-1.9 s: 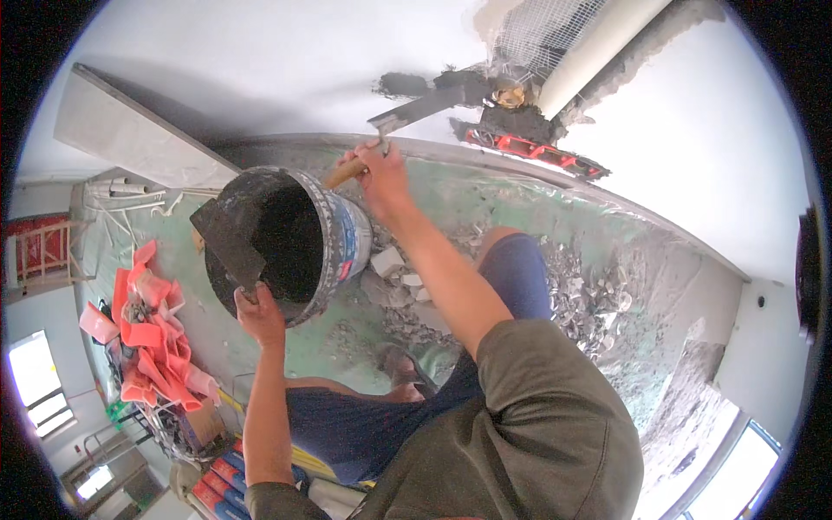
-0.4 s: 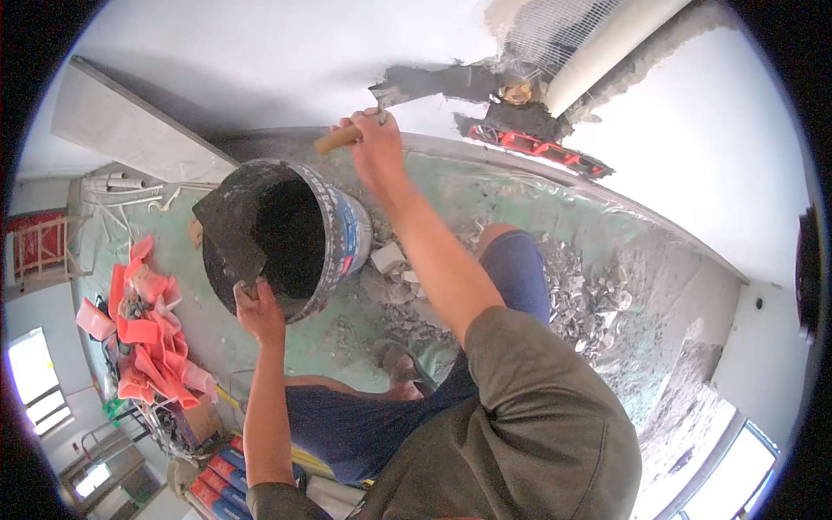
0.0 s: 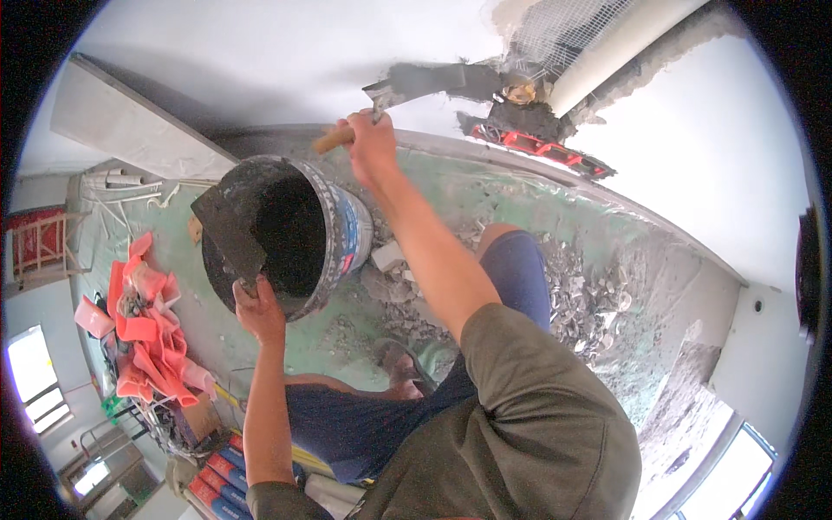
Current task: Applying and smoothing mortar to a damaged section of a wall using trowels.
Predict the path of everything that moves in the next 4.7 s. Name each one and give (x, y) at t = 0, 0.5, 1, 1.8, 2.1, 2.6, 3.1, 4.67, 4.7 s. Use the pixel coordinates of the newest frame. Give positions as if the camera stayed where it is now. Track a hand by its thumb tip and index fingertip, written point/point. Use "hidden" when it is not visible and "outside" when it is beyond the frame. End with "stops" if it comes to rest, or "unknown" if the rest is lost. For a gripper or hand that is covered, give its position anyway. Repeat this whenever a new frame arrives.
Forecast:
wooden-handled steel trowel: (394, 91) (414, 122) (450, 127) (477, 119) (475, 125) (451, 156) (435, 159) (425, 152) (412, 159)
mortar-coated wide trowel: (233, 240) (232, 243) (240, 238) (246, 235) (246, 237) (242, 245) (259, 239) (260, 231) (254, 238)
right hand: (351, 116)/(360, 112) (380, 166)/(387, 158) (424, 170)/(431, 163) (461, 160)/(469, 153) (449, 169)/(456, 163) (437, 202)/(447, 194) (438, 205)/(450, 193) (417, 192)/(424, 192) (410, 203)/(418, 203)

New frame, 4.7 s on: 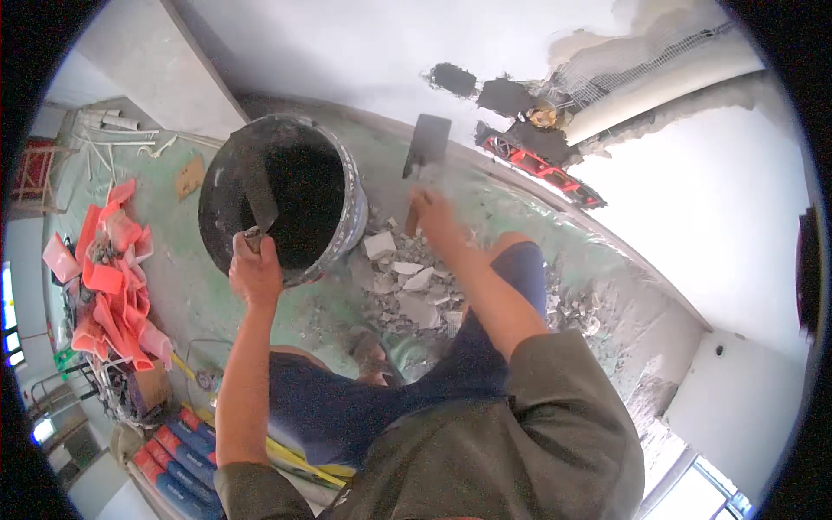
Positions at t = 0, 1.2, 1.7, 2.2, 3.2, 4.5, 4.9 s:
wooden-handled steel trowel: (426, 155) (250, 143) hidden hidden (300, 209) (257, 190) (259, 173)
mortar-coated wide trowel: (259, 195) (186, 207) (181, 235) (187, 236) (190, 229) (251, 180) (236, 184)
left hand: (266, 233)/(250, 233) (193, 255)/(195, 267) (206, 255)/(212, 262) (224, 255)/(223, 258) (226, 252)/(223, 255) (292, 208)/(297, 208) (277, 212)/(282, 221)
right hand: (415, 195)/(422, 197) (300, 175)/(302, 173) (321, 190)/(325, 189) (326, 212)/(334, 206) (316, 193)/(317, 182) (310, 239)/(283, 189) (305, 239)/(276, 193)

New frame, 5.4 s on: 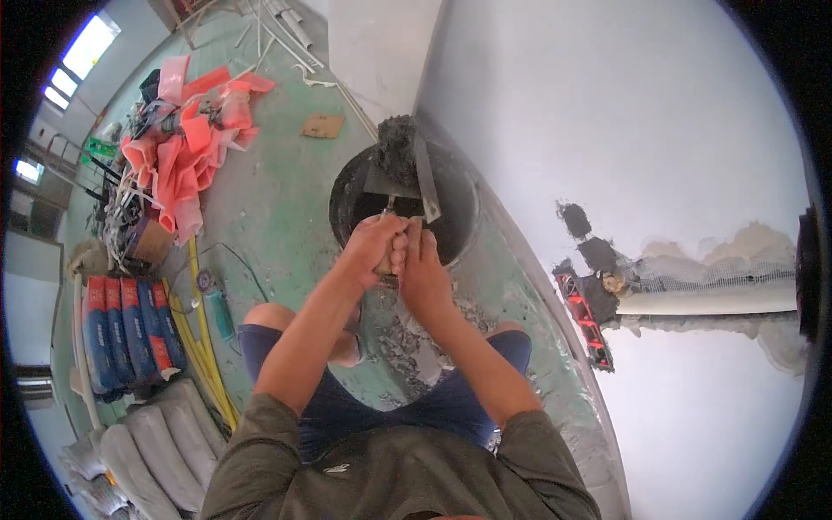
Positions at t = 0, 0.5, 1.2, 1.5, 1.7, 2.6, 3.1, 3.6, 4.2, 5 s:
wooden-handled steel trowel: (428, 192) (455, 205) (432, 218) (423, 184) (412, 179) (598, 327) (654, 369) (631, 372) (600, 383) (617, 341)
mortar-coated wide trowel: (393, 173) (378, 168) (368, 174) (390, 180) (384, 177) (514, 219) (563, 281) (570, 303) (581, 306) (588, 301)
left hand: (402, 219)/(398, 231) (388, 216)/(381, 225) (378, 221)/(366, 236) (395, 229)/(384, 244) (394, 226)/(387, 239) (503, 263)/(507, 279) (565, 326)/(563, 329) (576, 344)/(575, 339) (593, 339)/(590, 332) (602, 336)/(599, 330)
right hand: (402, 265)/(418, 223) (444, 280)/(455, 252) (454, 260)/(446, 260) (410, 221)/(425, 204) (389, 242)/(403, 221) (566, 367)/(573, 358) (625, 400)/(623, 393) (605, 405)/(610, 406) (581, 410)/(588, 410) (607, 368)/(615, 366)

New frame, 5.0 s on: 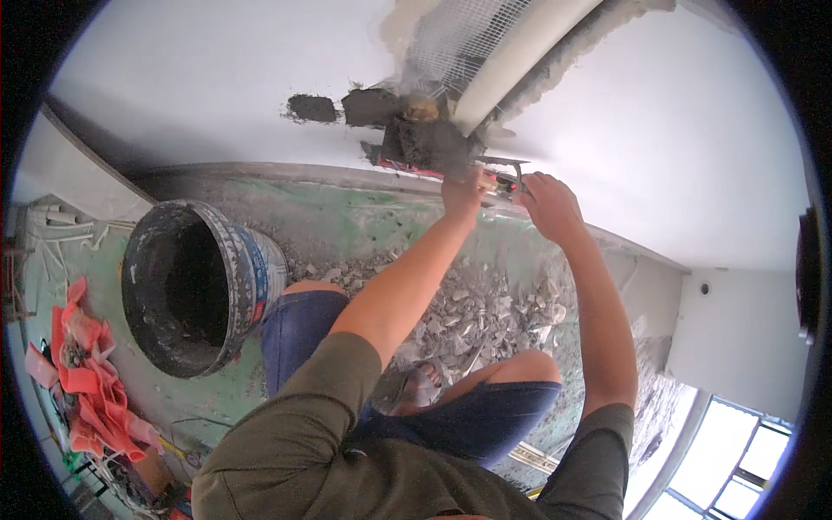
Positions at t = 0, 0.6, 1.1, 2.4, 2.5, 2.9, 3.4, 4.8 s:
wooden-handled steel trowel: (501, 160) (515, 151) (470, 146) (529, 143) (494, 132) (459, 135) (473, 124) (493, 137)
mortar-coated wide trowel: (434, 152) (433, 144) (434, 148) (446, 148) (406, 138) (432, 148) stops
right hand: (518, 196)/(527, 185) (524, 197)/(538, 192) (486, 189)/(499, 178) (526, 178)/(539, 186) (522, 185)/(535, 186) (478, 175)/(488, 162) (491, 155)/(507, 160) (518, 183)/(524, 167)

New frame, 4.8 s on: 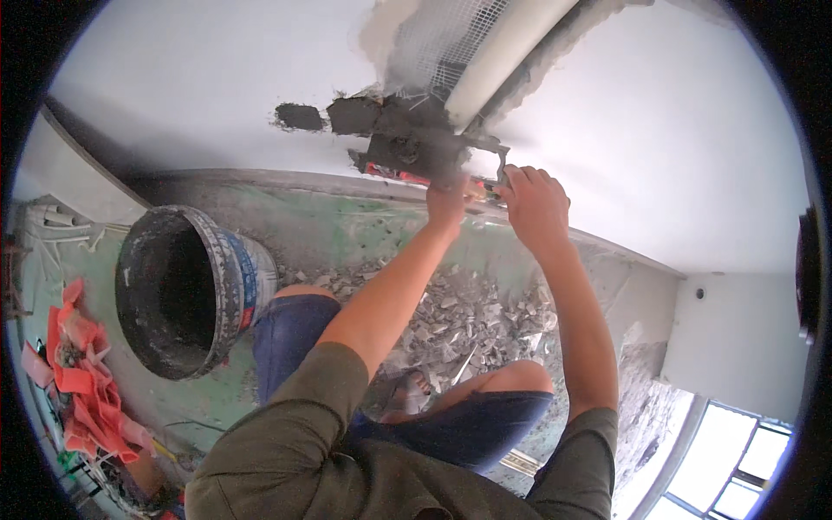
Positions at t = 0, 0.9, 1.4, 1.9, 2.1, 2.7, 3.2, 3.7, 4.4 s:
wooden-handled steel trowel: (478, 143) (452, 141) (489, 139) (461, 135) (468, 138) (437, 148) (467, 161) (474, 164) (502, 166)
right hand: (503, 189)/(510, 173) (473, 179)/(478, 168) (501, 183)/(510, 170) (480, 173)/(488, 165) (477, 178)/(487, 171) (472, 185)/(480, 175) (490, 197)/(497, 185) (496, 201)/(502, 187) (513, 208)/(526, 207)

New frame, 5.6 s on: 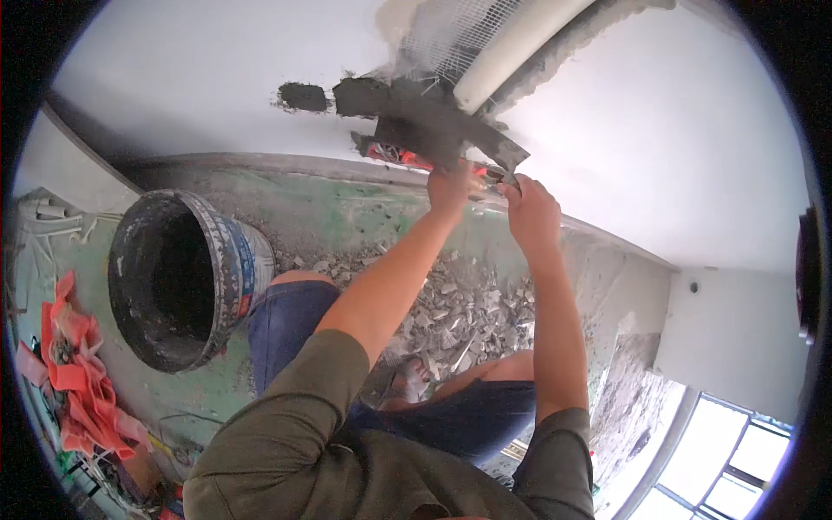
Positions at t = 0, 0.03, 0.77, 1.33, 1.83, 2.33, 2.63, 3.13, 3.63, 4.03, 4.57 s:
wooden-handled steel trowel: (495, 144) (488, 142) (475, 130) (459, 141) (506, 161) (494, 165) (498, 178) (184, 236) hidden hidden hidden
mortar-coated wide trowel: (422, 143) (415, 142) (424, 144) (411, 153) (399, 179) (314, 188) (212, 260) (72, 314) (67, 377) (69, 362) (84, 359)
left hand: (475, 163)/(468, 163) (470, 161)/(462, 161) (467, 164)/(460, 165) (460, 185)/(449, 181) (451, 205)/(445, 207) (374, 223)/(374, 231) (269, 308)/(277, 310) (97, 346)/(103, 348) (84, 378)/(92, 382) (89, 367)/(96, 372) (109, 367)/(114, 370)
right hand: (507, 185)/(519, 181) (504, 184)/(516, 180) (493, 172)/(502, 165) (479, 180)/(490, 168) (521, 204)/(530, 194) (500, 203)/(511, 195) (510, 222)/(520, 213) (231, 237)/(237, 213) (194, 258)/(201, 252) (205, 265)/(207, 259) (202, 304)/(198, 290)

